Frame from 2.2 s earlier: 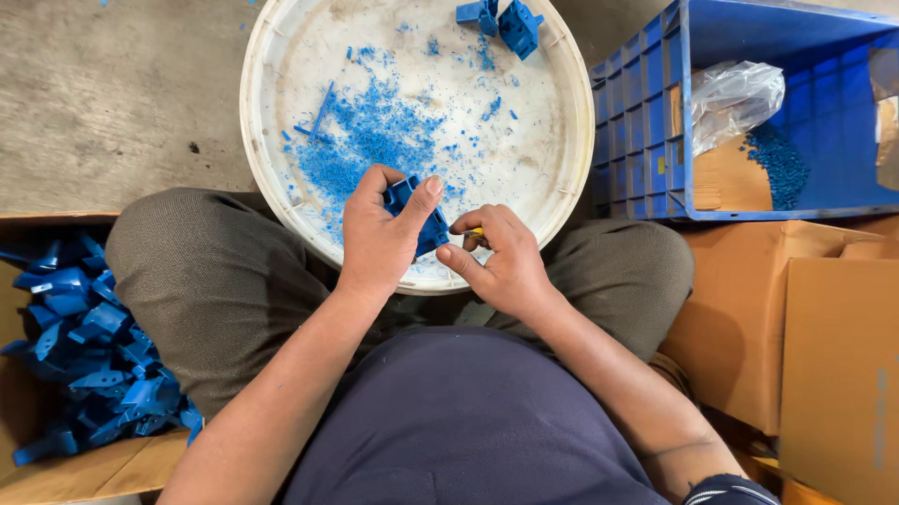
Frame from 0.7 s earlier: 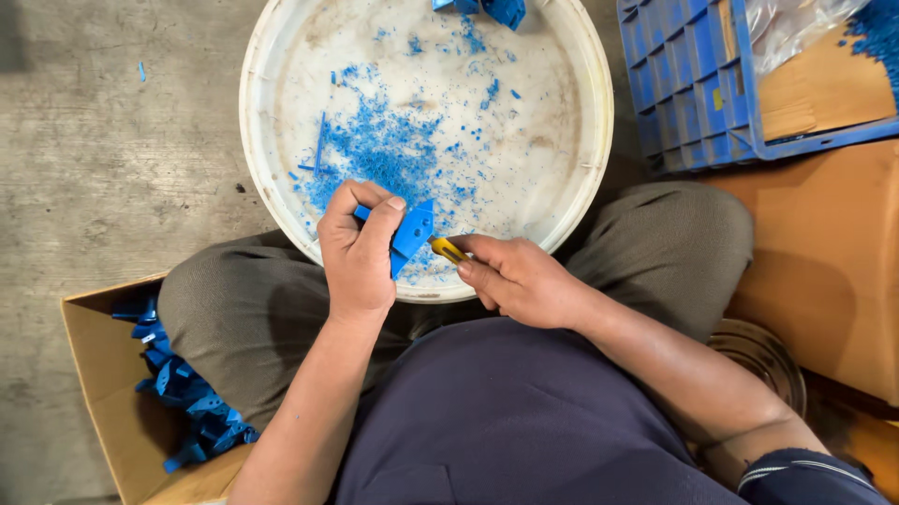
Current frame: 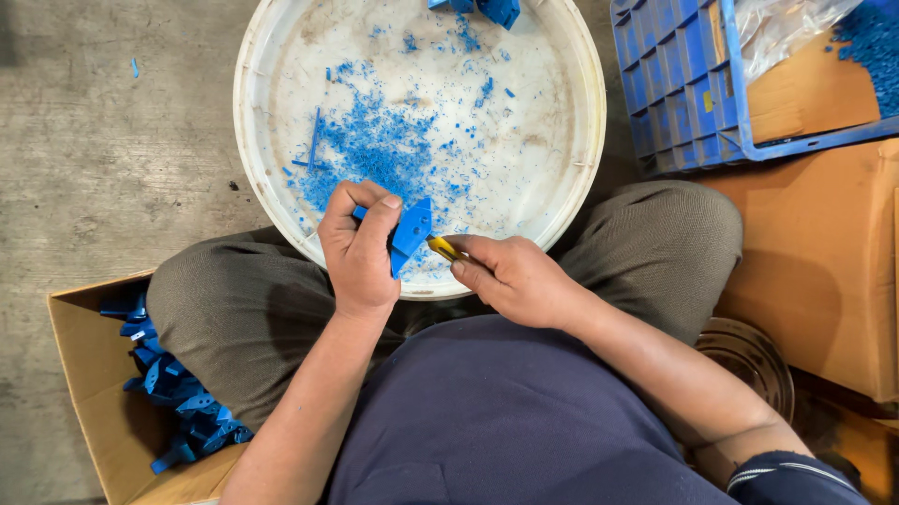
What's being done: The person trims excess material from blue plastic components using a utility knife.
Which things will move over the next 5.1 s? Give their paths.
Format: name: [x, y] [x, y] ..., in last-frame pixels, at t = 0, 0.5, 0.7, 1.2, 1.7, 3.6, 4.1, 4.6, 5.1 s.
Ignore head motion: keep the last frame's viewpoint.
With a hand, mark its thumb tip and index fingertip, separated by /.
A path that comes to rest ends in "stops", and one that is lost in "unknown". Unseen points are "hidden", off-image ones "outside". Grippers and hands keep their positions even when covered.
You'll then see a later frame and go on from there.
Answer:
yellow utility knife: [444, 248] [442, 250] [439, 250] [441, 249] [442, 241] hidden hidden hidden [446, 267]

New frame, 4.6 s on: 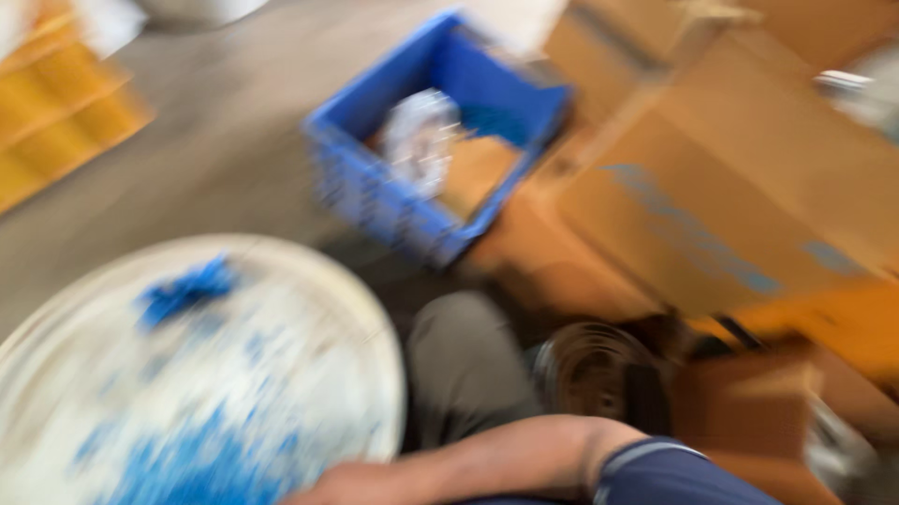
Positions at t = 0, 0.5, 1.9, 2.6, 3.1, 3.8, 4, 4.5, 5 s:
blue plastic component: hidden [269, 465] [277, 467] [273, 472] [287, 449] [246, 462] [228, 464] [276, 462] [283, 460]
yellow utility knife: hidden [325, 464] [301, 481] [298, 486] [318, 419] [319, 381] [317, 406] [310, 460] [310, 456]
left hand: [262, 428]/[250, 404] [249, 452]/[244, 465] [250, 458]/[250, 470] [244, 464]/[243, 475] [250, 458]/[255, 447] [283, 447]/[230, 423] [283, 475]/[235, 441] [316, 480]/[287, 439] [324, 475]/[293, 435]
right hand: outside [344, 475]/[316, 457] [334, 483]/[297, 480] [338, 485]/[296, 481] [328, 433]/[319, 416] [329, 396]/[314, 368] [328, 410]/[311, 400] [325, 458]/[312, 444] [327, 457]/[317, 438]

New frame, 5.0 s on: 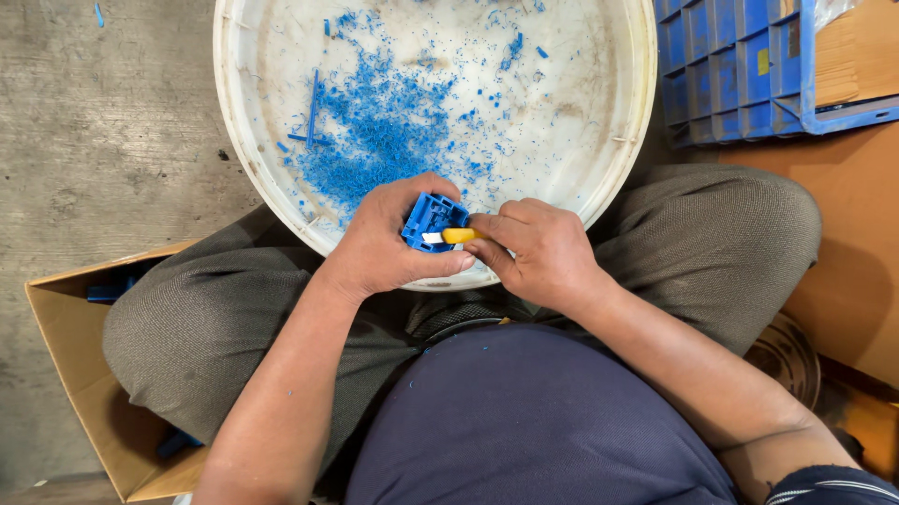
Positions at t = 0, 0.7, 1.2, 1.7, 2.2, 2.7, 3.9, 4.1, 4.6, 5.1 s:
blue plastic component: [435, 223] [436, 223] [436, 227] [426, 215] [436, 222] [436, 221] [421, 208] [428, 215] stops
yellow utility knife: [457, 236] [459, 233] [459, 226] [475, 219] [469, 226] [467, 225] [469, 213] [467, 225] [462, 222] [468, 212]
left hand: [468, 264]/[454, 205] [484, 252]/[452, 209] [492, 243]/[444, 200] [476, 252]/[437, 189] [480, 262]/[452, 197] [481, 259]/[450, 197] [470, 231]/[435, 184] [474, 243]/[444, 196] [478, 240]/[444, 196] [477, 230]/[441, 187]
right hand: [471, 247]/[473, 224] [480, 245]/[473, 222] [486, 244]/[472, 217] [484, 230]/[481, 216] [480, 239]/[477, 220] [475, 239]/[474, 221] [477, 226]/[472, 210] [477, 236]/[475, 218] [476, 235]/[474, 216] [482, 225]/[477, 208]

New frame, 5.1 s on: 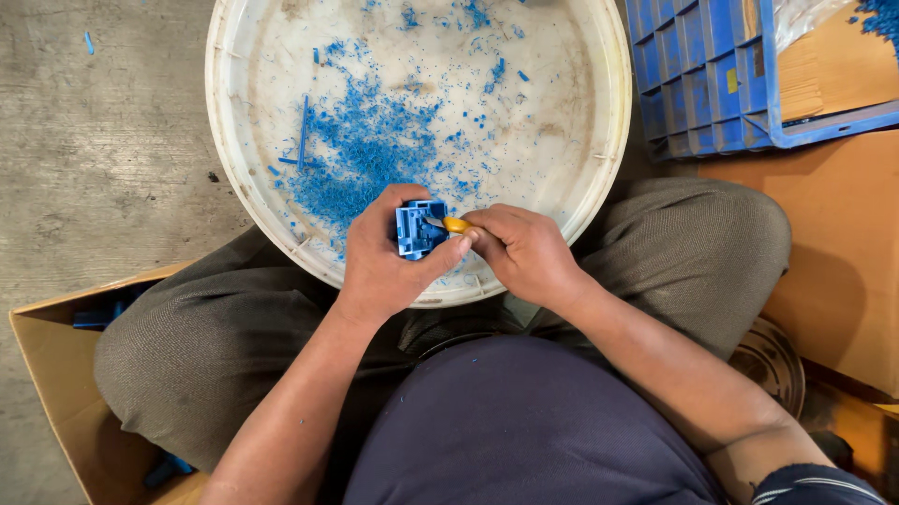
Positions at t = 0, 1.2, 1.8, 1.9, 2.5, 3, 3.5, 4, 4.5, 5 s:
left hand: [464, 242]/[428, 201] [451, 243]/[435, 208] [478, 244]/[432, 203] [476, 240]/[428, 204] [481, 252]/[434, 205] [479, 248]/[440, 213] [475, 239]/[431, 199] [480, 251]/[434, 197] [474, 255]/[438, 207] [473, 259]/[439, 207]
right hand: [469, 237]/[463, 220] [465, 233]/[463, 224] [479, 233]/[460, 203] [474, 235]/[463, 215] [469, 229]/[469, 237] [478, 247]/[469, 243] [474, 231]/[469, 228] [471, 226]/[468, 216] stops

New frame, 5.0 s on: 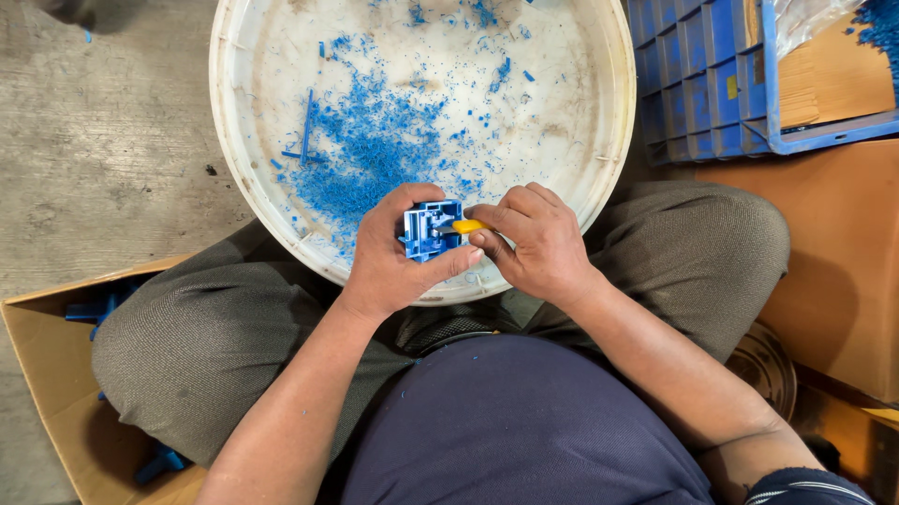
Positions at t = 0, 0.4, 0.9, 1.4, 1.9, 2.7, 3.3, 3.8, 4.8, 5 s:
blue plastic component: [433, 230] [433, 231] [433, 235] [435, 238] [433, 232] [465, 217] [394, 217] [398, 229] [377, 239] [368, 231]
yellow utility knife: [466, 226] [466, 227] [462, 234] [455, 241] [458, 247] [492, 198] [472, 216] [483, 211] [462, 233] [443, 277]
left hand: [476, 258]/[444, 205] [475, 256]/[445, 206] [474, 256]/[443, 209] [462, 261]/[450, 216] [461, 266]/[451, 218] [465, 254]/[453, 190] [380, 194]/[388, 169] [409, 217]/[402, 186] [400, 218]/[368, 200] [391, 210]/[355, 194]
right hand: [473, 238]/[472, 216] [471, 239]/[472, 217] [470, 239]/[472, 229] [466, 248]/[465, 245] [470, 260]/[472, 243] [468, 220]/[475, 178] [437, 242]/[433, 207] [453, 240]/[447, 231] [468, 243]/[469, 233] [458, 279]/[453, 265]

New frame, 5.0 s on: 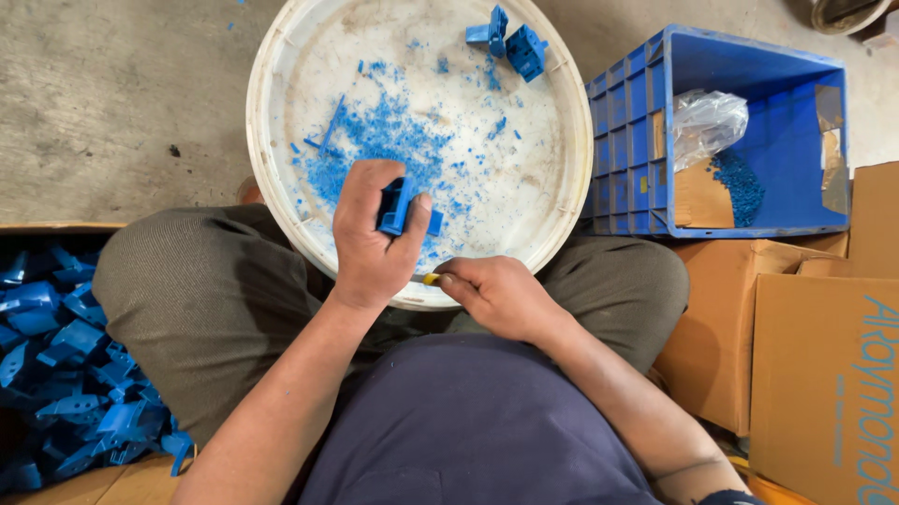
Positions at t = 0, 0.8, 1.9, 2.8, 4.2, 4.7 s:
blue plastic component: [403, 209] [436, 251] hidden hidden hidden hidden
yellow utility knife: [433, 279] [476, 239] [480, 228] [495, 200] [495, 97] [447, 122]
blue plastic component: [525, 52] [525, 52] [525, 52] [525, 52] [447, 95] [406, 130]
left hand: [427, 197]/[405, 174] [429, 199]/[435, 219] [128, 429]/[117, 330] [431, 167]/[404, 50] [428, 79]/[429, 70] [402, 103]/[412, 97]
right hand: [448, 281]/[441, 271] [443, 256]/[445, 235] [463, 240]/[457, 236] [478, 209]/[478, 207] [473, 95]/[469, 99] [461, 134]/[441, 118]

